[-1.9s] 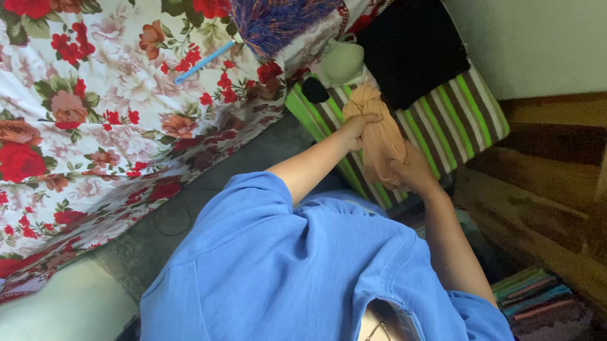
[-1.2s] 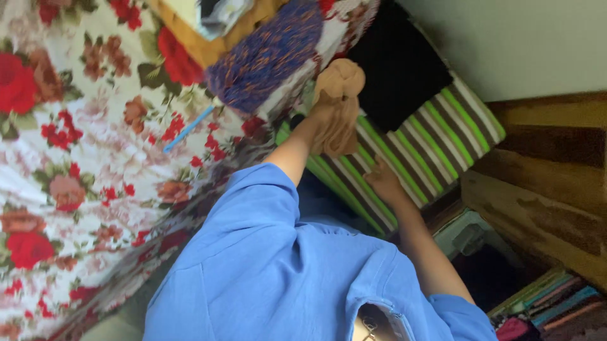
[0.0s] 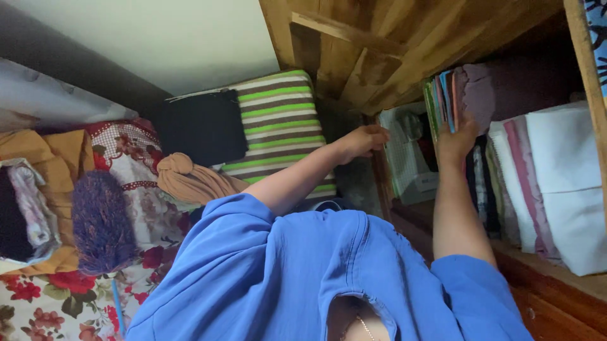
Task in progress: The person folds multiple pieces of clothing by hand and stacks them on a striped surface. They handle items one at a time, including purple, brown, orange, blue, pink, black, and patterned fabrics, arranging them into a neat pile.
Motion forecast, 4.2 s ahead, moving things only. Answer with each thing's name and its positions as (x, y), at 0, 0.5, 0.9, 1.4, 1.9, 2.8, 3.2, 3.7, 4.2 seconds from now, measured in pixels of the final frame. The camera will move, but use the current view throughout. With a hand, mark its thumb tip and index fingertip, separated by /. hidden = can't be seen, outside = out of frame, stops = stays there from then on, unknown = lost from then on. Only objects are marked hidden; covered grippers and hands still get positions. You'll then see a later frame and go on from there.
lilac ribbed cloth: (482, 95) (480, 83) (477, 78) (471, 79) (407, 99) (293, 133) (287, 138) (268, 114) (262, 111)
left hand: (391, 137)/(389, 135) (390, 131)/(394, 129) (392, 133)/(394, 132) (395, 135)/(397, 133) (357, 95)/(392, 113) (276, 147)/(287, 142) (269, 147)/(267, 145) (259, 141)/(242, 134) (350, 133)/(349, 125)
right hand: (444, 119)/(463, 110) (463, 104)/(480, 92) (478, 101)/(479, 90) (480, 89)/(477, 79) (431, 112)/(420, 100) (299, 122)/(293, 127) (278, 138)/(278, 124) (289, 130)/(293, 120) (363, 124)/(370, 112)

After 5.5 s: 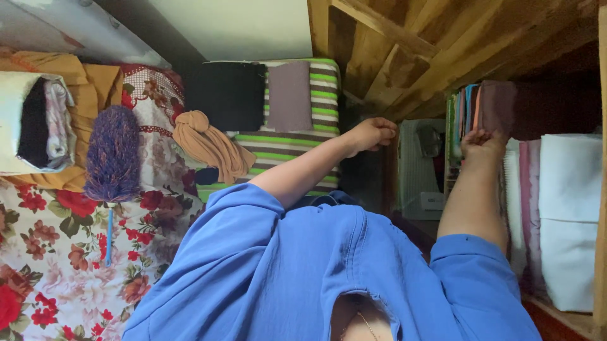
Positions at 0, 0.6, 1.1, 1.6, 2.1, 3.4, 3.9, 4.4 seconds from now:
dusty rose-brown cloth: (499, 108) (495, 103) (421, 101) (350, 131) (314, 91) (286, 93) stops
left hand: (393, 133)/(398, 130) (399, 136)/(403, 133) (375, 82)/(406, 113) (335, 130)/(337, 131) (292, 85)/(293, 84) (404, 134)/(401, 130) (399, 134)/(405, 132) (398, 135)/(405, 131)
right hand: (498, 127)/(492, 131) (500, 124)/(499, 123) (451, 121)/(450, 112) (356, 121)/(349, 130) (308, 82)/(310, 84) (471, 147)/(470, 148) (486, 140)/(483, 140) (484, 141)/(485, 138)

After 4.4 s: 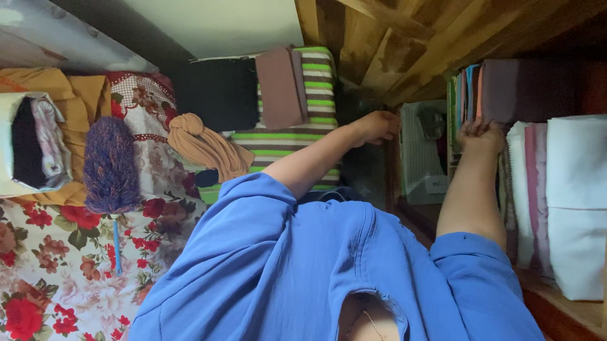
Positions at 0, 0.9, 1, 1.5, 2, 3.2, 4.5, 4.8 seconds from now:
grey-mauve cloth: (505, 91) (488, 87) (476, 86) (369, 110) (300, 79) (276, 86) stops
orange cloth: hidden (551, 91) (551, 91) (551, 91) (551, 91) (532, 94) (504, 86) (447, 92)
left hand: (398, 130)/(405, 124) (404, 126)/(405, 127) (401, 108)/(406, 121) (348, 107)/(350, 111) (276, 93)/(268, 82) (382, 125)/(386, 122) (382, 123)/(389, 120) (375, 84)/(386, 110)
right hand: (489, 126)/(490, 123) (496, 100)/(496, 101) (489, 100)/(489, 97) (379, 114)/(381, 116) (301, 102)/(305, 95) (483, 119)/(485, 117) (486, 96)/(487, 89) (441, 104)/(439, 91)

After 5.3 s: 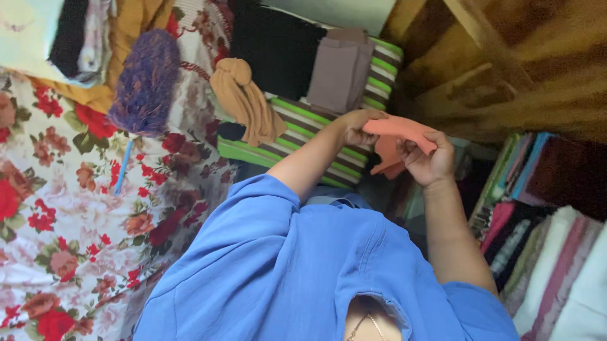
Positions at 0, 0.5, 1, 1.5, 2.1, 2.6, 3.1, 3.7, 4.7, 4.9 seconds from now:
orange cloth: (398, 138) (371, 44) (359, 63) stops
dark brown cloth: (571, 172) (571, 172) (571, 172) (571, 172) (558, 157) (559, 159) (423, 131) (373, 48) (329, 61) (329, 61)
left hand: (390, 115)/(385, 122) (348, 56)/(346, 49) (339, 116)/(339, 108) (440, 147)/(438, 147) (452, 156)/(452, 153) (468, 143)/(460, 152) (418, 123)/(408, 122) (347, 44)/(351, 33) (440, 144)/(440, 136) (442, 158)/(440, 152)
right hand: (426, 134)/(421, 133) (379, 76)/(373, 71) (405, 138)/(413, 135) (529, 189)/(527, 188) (549, 174)/(543, 175) (551, 170)/(549, 173) (448, 145)/(445, 137) (388, 60)/(387, 55) (504, 172)/(508, 173) (522, 193)/(523, 198)

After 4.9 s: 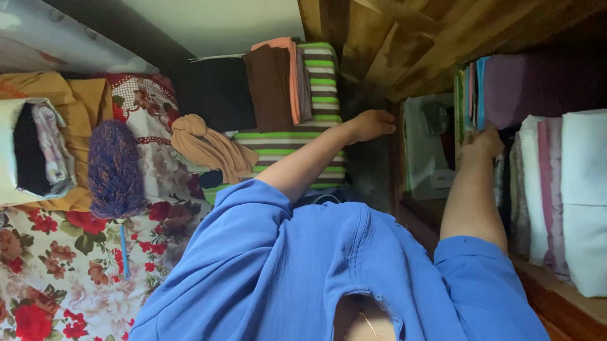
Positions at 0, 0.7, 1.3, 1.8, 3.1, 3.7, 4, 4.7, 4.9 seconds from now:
purple cloth: (517, 90) (511, 83) (406, 87) (334, 120) (264, 81) stops
bright blue cloth: (481, 92) (481, 92) (481, 92) (481, 92) (481, 92) (523, 79) (524, 77) (503, 74) (434, 81)
left hand: (396, 128)/(395, 123) (398, 130)/(395, 122) (366, 74)/(383, 98) (303, 110)/(303, 111) (356, 113)/(349, 106) (382, 119)/(377, 114) (384, 118)/(379, 114) (385, 116)/(382, 114) (375, 90)/(372, 104)
right hand: (488, 127)/(494, 132) (498, 110)/(496, 113) (435, 121)/(427, 92) (333, 124)/(329, 124) (453, 113)/(453, 114) (490, 109)/(485, 115) (491, 109)/(486, 111) (478, 90)/(483, 80) (443, 91)/(448, 89)

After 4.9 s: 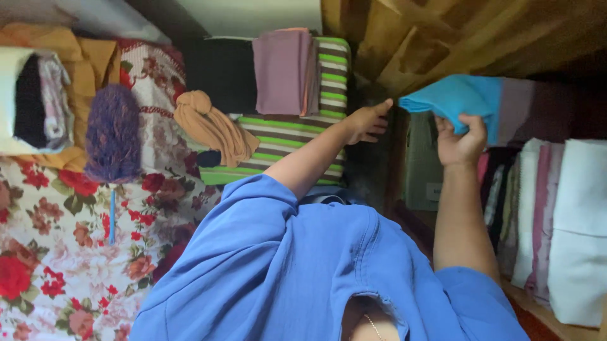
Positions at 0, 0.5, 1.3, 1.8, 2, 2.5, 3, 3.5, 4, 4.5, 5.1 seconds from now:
bright blue cloth: (455, 102) (329, 113) (287, 66) (284, 64) (277, 58) (279, 59) (288, 61) stops
mauve-pink cloth: (526, 112) (526, 112) (526, 112) (526, 112) (526, 112) (526, 112) (526, 112) (526, 112) (526, 112) (526, 112) (516, 104)
left hand: (392, 101)/(386, 114) (320, 111)/(321, 108) (266, 102)/(261, 91) (268, 100)/(261, 93) (266, 99)/(259, 92) (266, 99)/(260, 91) (274, 100)/(266, 89) (325, 99)/(320, 87) (370, 125)/(366, 115) (372, 134)/(367, 124) (372, 138)/(368, 128)
right hand: (461, 113)/(466, 111) (342, 114)/(345, 115) (296, 101)/(300, 93) (289, 73)/(303, 64) (278, 59)/(286, 48) (288, 65)/(302, 63) (301, 73)/(313, 67) (332, 89)/(344, 80) (476, 124)/(478, 140) (489, 138)/(485, 135) (497, 123)/(496, 124)

